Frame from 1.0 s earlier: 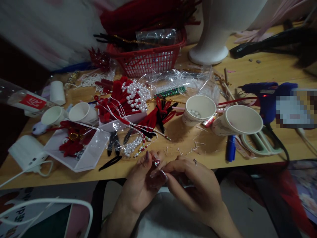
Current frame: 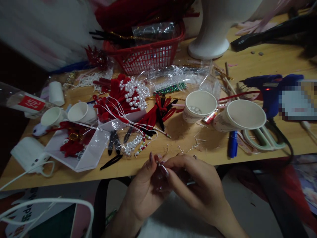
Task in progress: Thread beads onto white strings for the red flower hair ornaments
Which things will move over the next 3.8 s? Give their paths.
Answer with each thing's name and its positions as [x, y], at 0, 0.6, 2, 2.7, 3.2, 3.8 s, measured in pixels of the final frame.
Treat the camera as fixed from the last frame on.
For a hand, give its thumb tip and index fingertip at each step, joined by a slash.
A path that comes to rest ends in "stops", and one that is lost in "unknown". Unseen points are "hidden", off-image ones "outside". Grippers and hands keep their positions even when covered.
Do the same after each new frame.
thin white string: [160, 164] [161, 161] [162, 164] [160, 166] [150, 155] [157, 160]
left hand: [157, 156]/[158, 160] [158, 152]/[159, 157] [159, 160]/[162, 165] [152, 160]/[152, 175] [131, 146]/[133, 157] [152, 154]/[156, 160]
right hand: [165, 171]/[163, 173] [165, 166]/[163, 168] [166, 169]/[163, 173] [163, 173]/[160, 170] [171, 157]/[168, 159] [156, 170]/[154, 152]

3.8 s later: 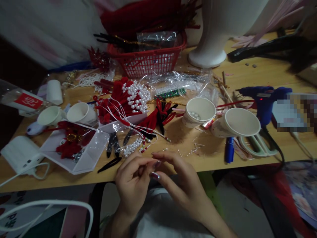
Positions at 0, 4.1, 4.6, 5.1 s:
thin white string: [158, 164] [161, 149] [158, 158] [157, 160]
left hand: [153, 158]/[156, 164] [90, 152]/[93, 155] [102, 150]/[102, 145] [94, 152]/[101, 147]
right hand: [157, 174]/[155, 155] [160, 151]/[163, 149] [153, 160]/[156, 154] [152, 161]/[156, 155]

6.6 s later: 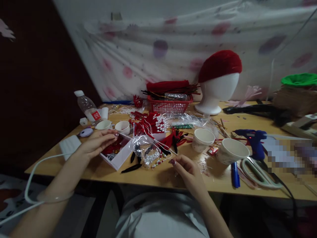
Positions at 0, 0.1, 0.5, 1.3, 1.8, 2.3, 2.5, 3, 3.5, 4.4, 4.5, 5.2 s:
thin white string: [173, 163] [172, 162] [171, 163] [171, 162] [175, 164] [174, 164] [175, 164] [173, 166] [174, 165] [172, 167] [171, 168] [166, 167]
small gold bead: hidden hidden hidden hidden [167, 156] [170, 161] [171, 162] [172, 165] [172, 164] hidden hidden hidden
right hand: [171, 160]/[171, 166] [171, 159]/[171, 166] [172, 160]/[170, 165] [172, 161]/[169, 164] [178, 163]/[174, 169] [176, 164]/[170, 170] [177, 165]/[173, 173] [175, 167]/[173, 174] [175, 168]/[173, 175] [172, 170]/[168, 174] [172, 170]/[168, 175] [169, 172]/[167, 171]

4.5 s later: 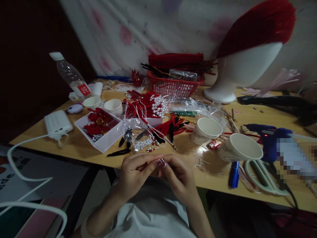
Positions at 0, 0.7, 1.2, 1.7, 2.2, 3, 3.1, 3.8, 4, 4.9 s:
thin white string: [160, 160] [155, 158] [153, 151] [149, 147] [153, 149] [163, 154] [164, 154] [162, 153] stops
left hand: [157, 160]/[164, 158] [152, 155]/[149, 169] [145, 140]/[145, 151] [133, 134]/[134, 142] [140, 143]/[141, 148] [165, 147]/[167, 151] [167, 146]/[166, 150] [158, 141]/[164, 134] [159, 143]/[165, 135] [162, 148]/[167, 137]
right hand: [161, 163]/[156, 167] [158, 164]/[156, 162] [159, 160]/[158, 161] [161, 156]/[161, 154] [167, 155]/[157, 156] [164, 153]/[163, 156] [165, 153]/[164, 158] [164, 154]/[163, 158] [163, 154]/[161, 158] [163, 154]/[159, 158]

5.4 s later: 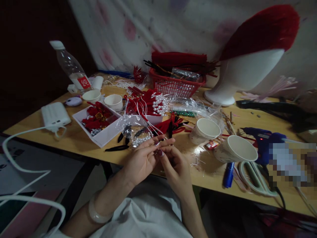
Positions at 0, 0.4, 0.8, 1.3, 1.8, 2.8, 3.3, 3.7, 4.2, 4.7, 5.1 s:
thin white string: [158, 151] [159, 151] [159, 151] [161, 149] [161, 149] [159, 148] [160, 144] [164, 147] [159, 150] [158, 154] [158, 154]
left hand: [160, 146]/[165, 134] [159, 146]/[163, 133] [159, 145]/[163, 134] [160, 143]/[164, 140] [164, 143]/[163, 143] [157, 138]/[158, 139] [154, 134]/[152, 133] [165, 141]/[164, 140] [152, 138]/[158, 130] [158, 146]/[160, 128] [157, 147]/[162, 131]
right hand: [160, 152]/[156, 152] [160, 152]/[156, 154] [160, 152]/[156, 153] [163, 152]/[159, 151] [162, 152]/[160, 151] [161, 152]/[162, 154] [163, 151]/[164, 144] [165, 151]/[163, 150] [162, 152]/[158, 153] [156, 155]/[156, 161] [157, 155]/[157, 162]

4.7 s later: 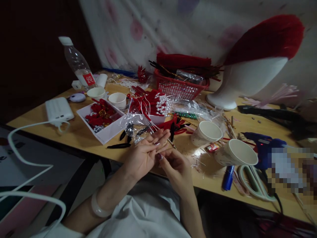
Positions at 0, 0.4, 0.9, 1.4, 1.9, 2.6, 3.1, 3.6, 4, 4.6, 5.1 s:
left hand: [160, 146]/[163, 128] [159, 147]/[164, 131] [160, 148]/[165, 133] [162, 148]/[166, 133] [163, 149]/[166, 136] [164, 149]/[167, 136] [163, 148]/[165, 136] [162, 149]/[165, 138] [156, 144]/[158, 129] [157, 139]/[159, 134] [166, 144]/[162, 147]
right hand: [159, 154]/[158, 161] [159, 155]/[158, 162] [158, 155]/[159, 161] [158, 156]/[159, 161] [158, 155]/[158, 161] [157, 156]/[157, 161] [158, 155]/[158, 161] [157, 155]/[157, 160] [156, 153]/[154, 156] [163, 151]/[160, 152] [163, 152]/[160, 151]

